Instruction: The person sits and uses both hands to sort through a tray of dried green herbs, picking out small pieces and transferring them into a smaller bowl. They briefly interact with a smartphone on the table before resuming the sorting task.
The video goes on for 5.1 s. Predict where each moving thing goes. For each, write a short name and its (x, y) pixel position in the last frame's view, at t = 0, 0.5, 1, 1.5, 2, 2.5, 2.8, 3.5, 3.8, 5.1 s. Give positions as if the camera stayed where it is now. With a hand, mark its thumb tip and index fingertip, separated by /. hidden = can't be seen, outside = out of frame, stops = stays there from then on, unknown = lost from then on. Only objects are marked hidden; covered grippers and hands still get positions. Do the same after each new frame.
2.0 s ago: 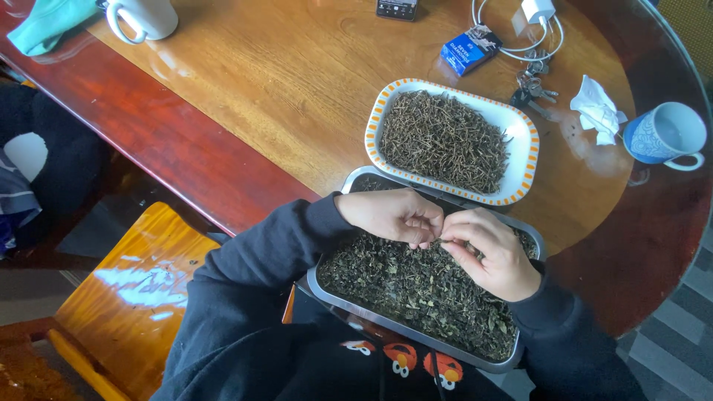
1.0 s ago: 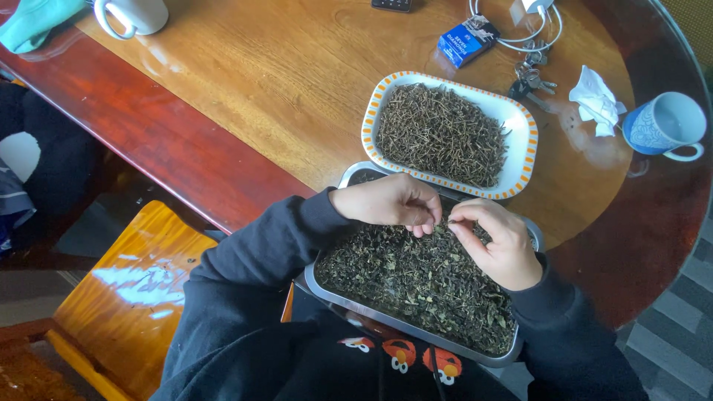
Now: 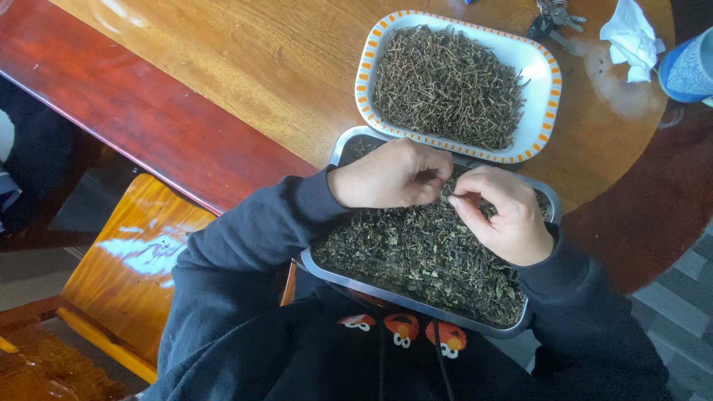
small dried herb sprig: hidden hidden hidden hidden (470, 231) (469, 183) (465, 191) hidden hidden hidden
left hand: (438, 183)/(438, 189) (434, 170)/(429, 174) (432, 169)/(427, 176) (431, 172)/(429, 178) (431, 173)/(430, 178) (457, 178)/(459, 183) (462, 215)/(464, 213) (447, 10)/outside outside (399, 266)/(429, 202)
right hand: (453, 195)/(451, 192) (451, 217)/(457, 211) (461, 278)/(456, 263) (449, 257)/(458, 258) (470, 212)/(473, 235) (484, 187)/(477, 200) (466, 190)/(469, 199) (477, 206)/(476, 208) (472, 207)/(475, 211) (467, 270)/(451, 241)

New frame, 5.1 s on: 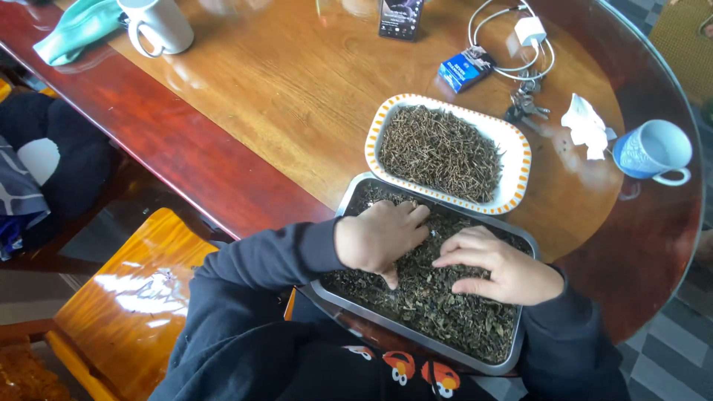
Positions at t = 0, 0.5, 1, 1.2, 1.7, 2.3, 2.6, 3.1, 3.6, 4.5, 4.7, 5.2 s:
left hand: (390, 288)/(419, 233) (391, 269)/(412, 228) (420, 240)/(427, 230) (422, 217)/(426, 217) (402, 241)/(410, 243) (401, 244)/(401, 241) (405, 242)/(404, 240) (415, 236)/(412, 240) (429, 186)/(430, 190) (421, 254)/(428, 247) (427, 279)/(450, 254) (428, 262)/(444, 263)
right hand: (449, 290)/(436, 265) (441, 319)/(407, 281) (447, 265)/(429, 247) (462, 245)/(441, 227) (461, 236)/(445, 224) (454, 269)/(451, 261) (456, 267)/(458, 265) (452, 248)/(452, 249) (450, 230)/(449, 234) (465, 235)/(451, 233) (466, 236)/(457, 231) (467, 231)/(458, 224)

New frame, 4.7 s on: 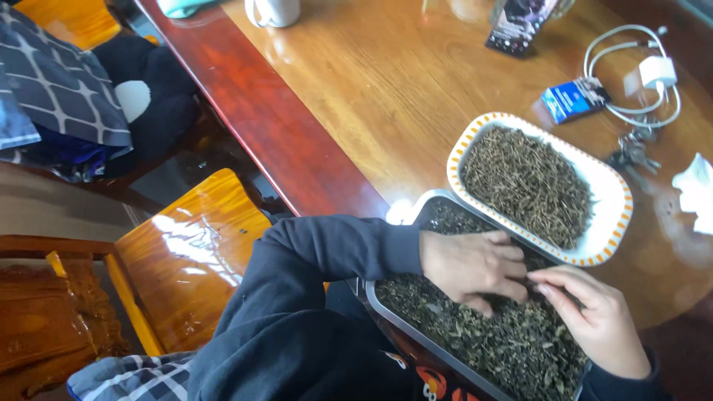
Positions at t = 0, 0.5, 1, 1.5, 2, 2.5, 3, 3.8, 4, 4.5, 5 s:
left hand: (488, 320)/(521, 302) (492, 302)/(509, 308) (483, 291)/(494, 294) (496, 263)/(507, 274) (492, 256)/(498, 266) (474, 269)/(474, 275) (463, 273)/(463, 274) (464, 290)/(467, 289) (474, 289)/(470, 285) (491, 267)/(504, 270) (491, 270)/(498, 273)
right hand: (544, 289)/(534, 280) (547, 283)/(538, 273) (537, 292)/(528, 284) (564, 263)/(559, 259) (511, 295)/(506, 292) (491, 298)/(495, 299) (507, 294)/(511, 293) (541, 269)/(541, 269) (594, 246)/(599, 227) (523, 343)/(527, 348) (525, 309)/(528, 317)

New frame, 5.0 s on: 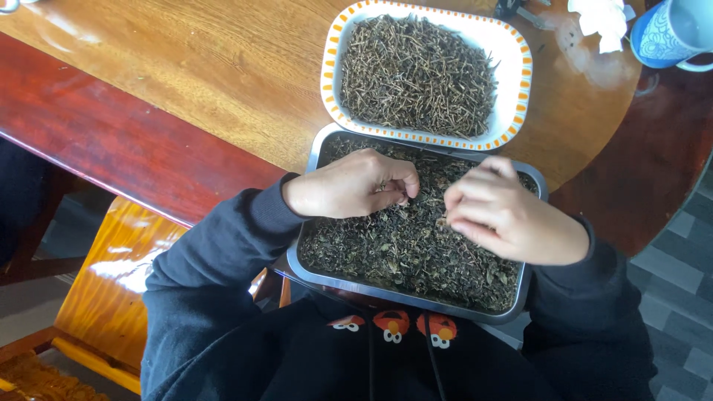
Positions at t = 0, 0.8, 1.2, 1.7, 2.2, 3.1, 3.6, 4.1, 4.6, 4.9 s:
right hand: (449, 226)/(455, 230) (480, 246)/(471, 261) (461, 234)/(460, 235) (432, 245)/(436, 245) (431, 245)/(427, 247) (436, 235)/(429, 234) (443, 234)/(432, 237) (457, 216)/(450, 211) (462, 205)/(463, 208) (465, 199)/(466, 211)

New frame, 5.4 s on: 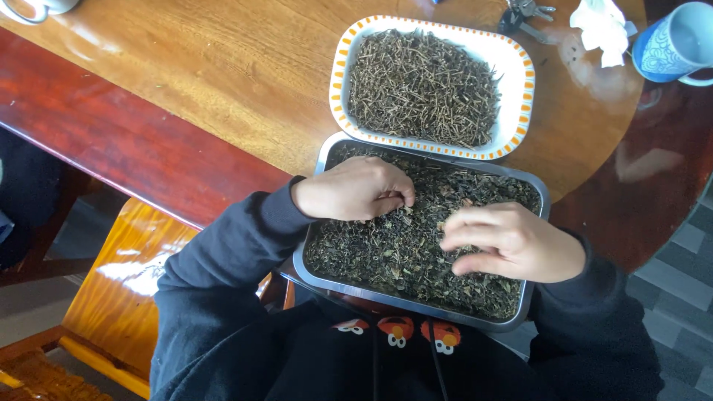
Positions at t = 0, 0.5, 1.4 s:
left hand: (403, 197)/(410, 206) (402, 192)/(405, 196) (396, 139)/(405, 130)
right hand: (449, 267)/(441, 249) (418, 225)/(420, 216) (460, 178)/(459, 171)

